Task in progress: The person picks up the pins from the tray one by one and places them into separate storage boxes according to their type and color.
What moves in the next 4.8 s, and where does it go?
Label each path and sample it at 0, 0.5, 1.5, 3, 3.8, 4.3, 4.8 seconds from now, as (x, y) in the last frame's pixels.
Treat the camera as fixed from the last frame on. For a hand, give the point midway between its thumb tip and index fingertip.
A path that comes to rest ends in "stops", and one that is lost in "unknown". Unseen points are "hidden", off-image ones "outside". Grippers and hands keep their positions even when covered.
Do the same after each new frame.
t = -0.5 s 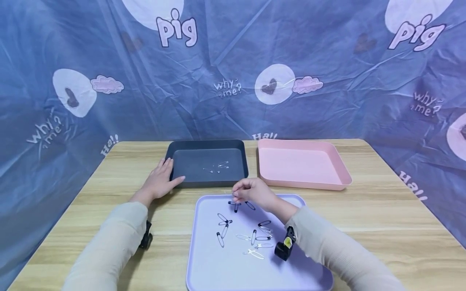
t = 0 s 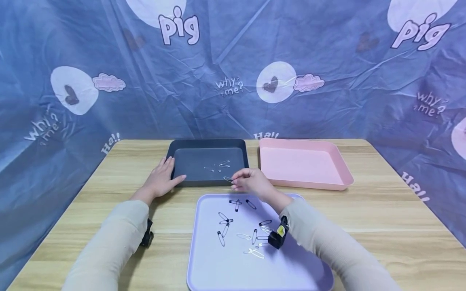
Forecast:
silver safety pin: (228, 179) (223, 170) (218, 157) (213, 160) (210, 159) stops
right hand: (236, 183) (232, 172) (226, 157) (218, 157) (222, 153) (223, 155) (228, 165)

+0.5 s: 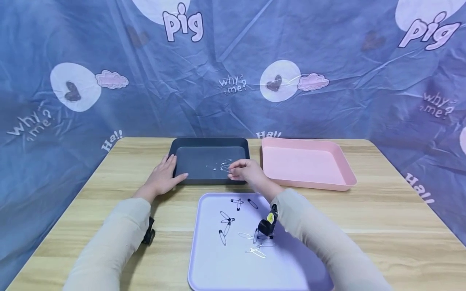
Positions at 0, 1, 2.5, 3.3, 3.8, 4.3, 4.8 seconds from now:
silver safety pin: (225, 169) (220, 156) (215, 159) stops
right hand: (234, 171) (228, 156) (220, 156) (225, 152) (225, 154) (230, 164) (234, 176)

